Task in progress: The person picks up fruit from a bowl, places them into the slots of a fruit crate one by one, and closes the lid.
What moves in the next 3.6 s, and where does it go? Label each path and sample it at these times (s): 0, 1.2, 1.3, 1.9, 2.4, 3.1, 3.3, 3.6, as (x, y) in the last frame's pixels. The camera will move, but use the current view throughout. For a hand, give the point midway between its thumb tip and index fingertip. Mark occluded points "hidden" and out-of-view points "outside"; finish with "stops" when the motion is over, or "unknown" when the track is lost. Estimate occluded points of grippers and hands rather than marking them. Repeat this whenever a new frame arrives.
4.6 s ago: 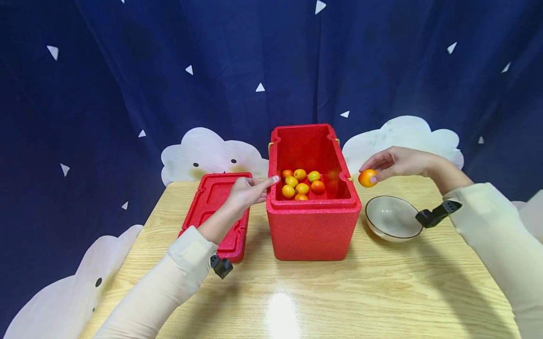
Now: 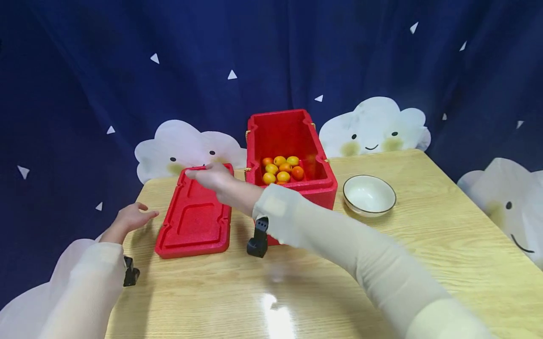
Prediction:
red foam crate lid: (198, 211) (197, 207) (197, 206) (190, 201) (188, 187) (223, 155) (237, 148) (254, 137)

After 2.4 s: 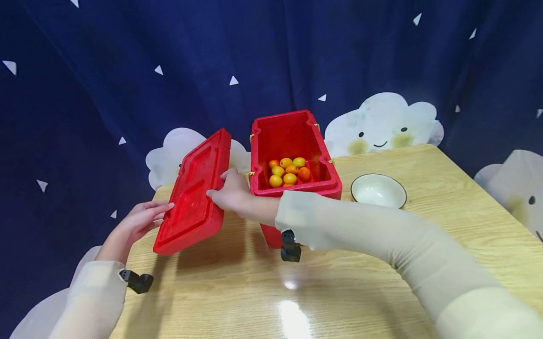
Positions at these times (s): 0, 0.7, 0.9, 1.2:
red foam crate lid: (194, 192) (225, 160) (239, 153) (255, 141)
left hand: (177, 203) (200, 177) (209, 169) (217, 156)
right hand: (218, 186) (259, 149) (275, 142) (294, 132)

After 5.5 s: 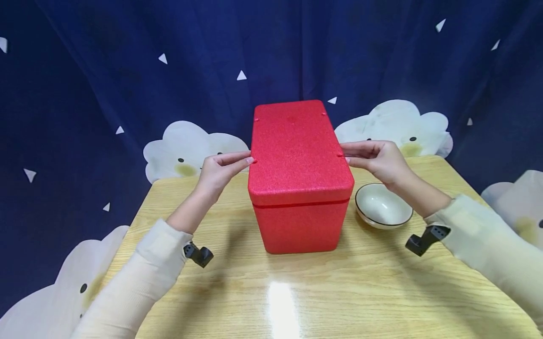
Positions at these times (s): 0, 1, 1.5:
left hand: (253, 156) (267, 175) (268, 176)
right hand: (344, 153) (335, 166) (336, 169)

